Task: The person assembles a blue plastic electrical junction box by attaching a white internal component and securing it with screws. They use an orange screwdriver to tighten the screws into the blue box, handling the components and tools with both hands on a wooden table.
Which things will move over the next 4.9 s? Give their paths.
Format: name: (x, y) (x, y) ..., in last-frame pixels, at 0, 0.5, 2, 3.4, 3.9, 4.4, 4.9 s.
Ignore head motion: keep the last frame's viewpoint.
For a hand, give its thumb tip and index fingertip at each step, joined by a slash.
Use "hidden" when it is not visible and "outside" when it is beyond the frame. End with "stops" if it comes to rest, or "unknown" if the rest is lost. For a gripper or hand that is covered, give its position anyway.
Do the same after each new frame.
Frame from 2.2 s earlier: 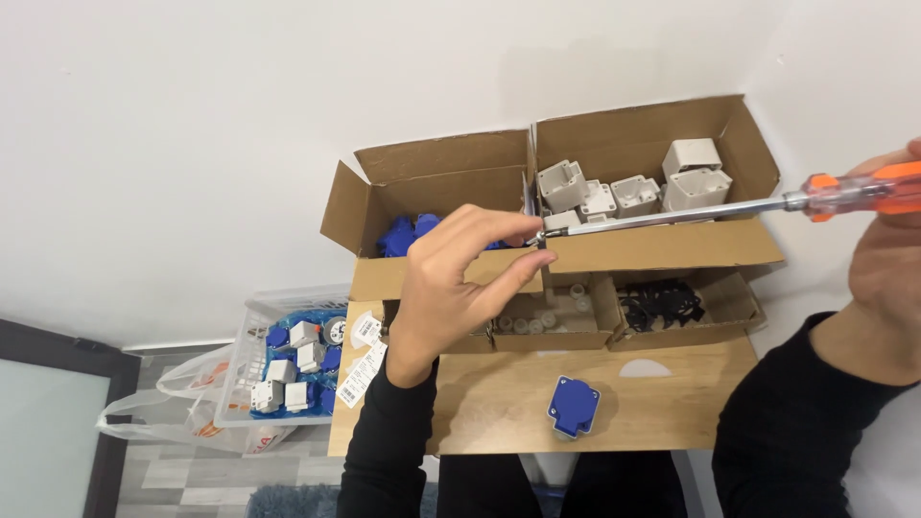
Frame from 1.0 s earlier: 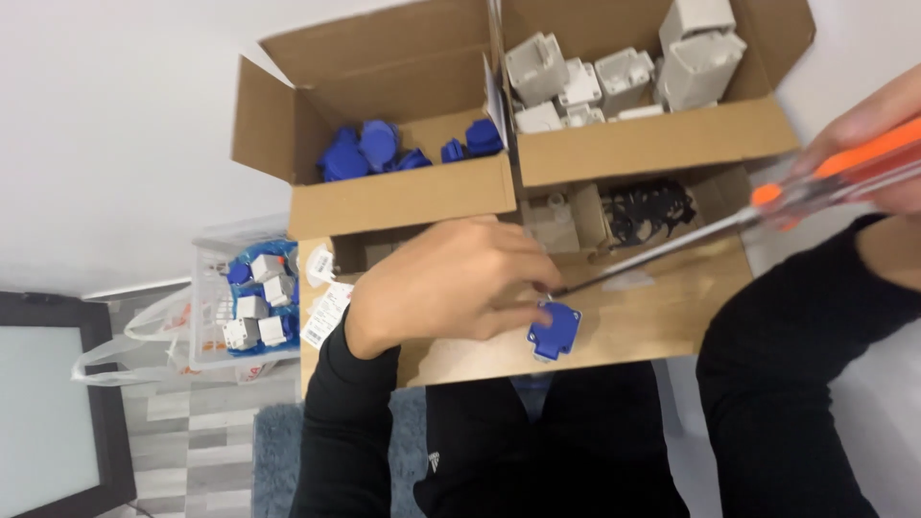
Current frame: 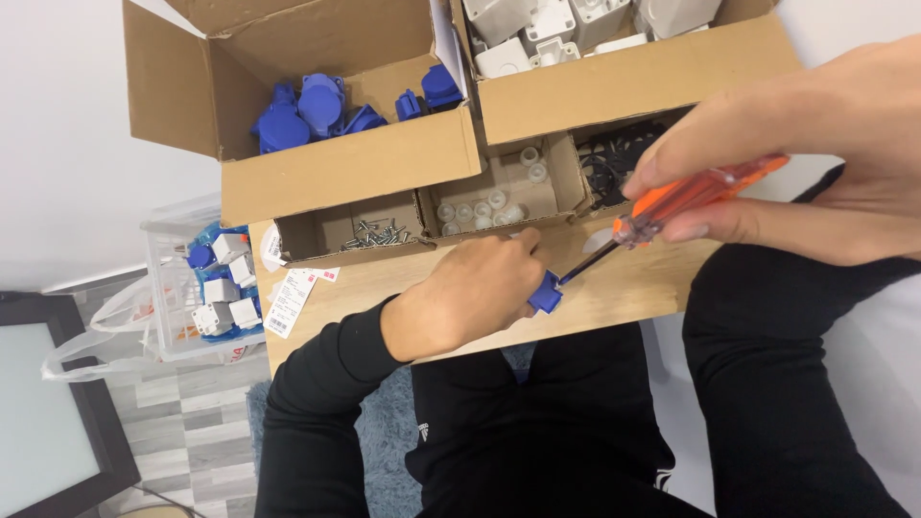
orange-handled screwdriver: (655, 216) (632, 210) (567, 200) (589, 233) (582, 234) (596, 234) (590, 233)
blue and white junction box: (543, 292) (545, 294) (529, 285) stops
left hand: (525, 316)/(522, 275) (527, 326)/(538, 271) (550, 316)/(552, 269) (549, 318)/(552, 265) stops
right hand: (664, 233)/(636, 187) (637, 227)/(609, 185) (620, 214)/(520, 141) (614, 237)/(555, 201) (545, 252)/(565, 206) (628, 240)/(554, 203) (544, 271)/(565, 216)

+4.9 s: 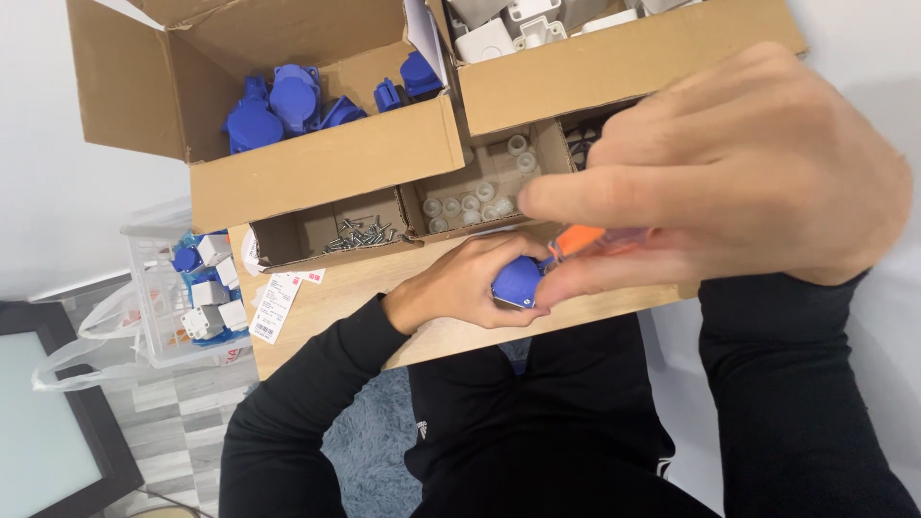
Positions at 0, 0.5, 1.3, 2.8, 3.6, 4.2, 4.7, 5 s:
orange-handled screwdriver: (581, 240) (604, 266) (586, 219) (583, 237) (598, 256) (585, 251) (673, 281) (744, 276)
right hand: (533, 283)/(554, 221) (646, 241)/(548, 247) (580, 275)/(507, 172) (591, 250)/(526, 209) (657, 239)/(545, 229) (538, 251)/(590, 207) (646, 322)/(656, 265) (745, 330)/(723, 212)

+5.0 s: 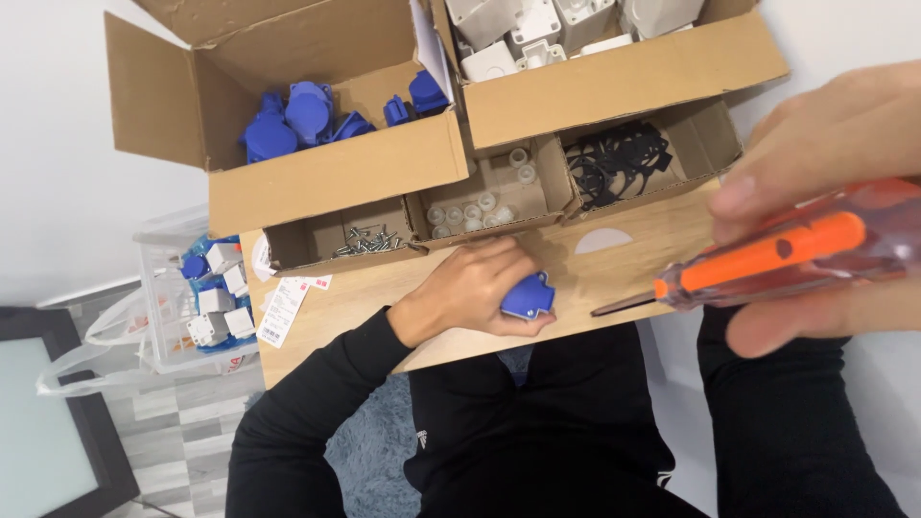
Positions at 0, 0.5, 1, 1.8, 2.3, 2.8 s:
orange-handled screwdriver: (727, 275) (848, 183) (854, 125) (683, 248) (671, 254) (692, 288)
blue and white junction box: (527, 298) (471, 339) (345, 192) (434, 224) (467, 212) (486, 240)
small metal screw: (541, 278) (473, 307) (269, 168) hidden hidden hidden
left hand: (552, 323)/(534, 274) (521, 432)/(486, 277) (419, 268)/(257, 123) (475, 290)/(372, 229) (483, 256)/(411, 182) (481, 280)/(394, 208)
right hand: (730, 326)/(706, 215) (910, 159)/(867, 68) (762, 134)/(759, 85) (540, 272)/(593, 141) (525, 285)/(585, 156) (540, 280)/(594, 190)

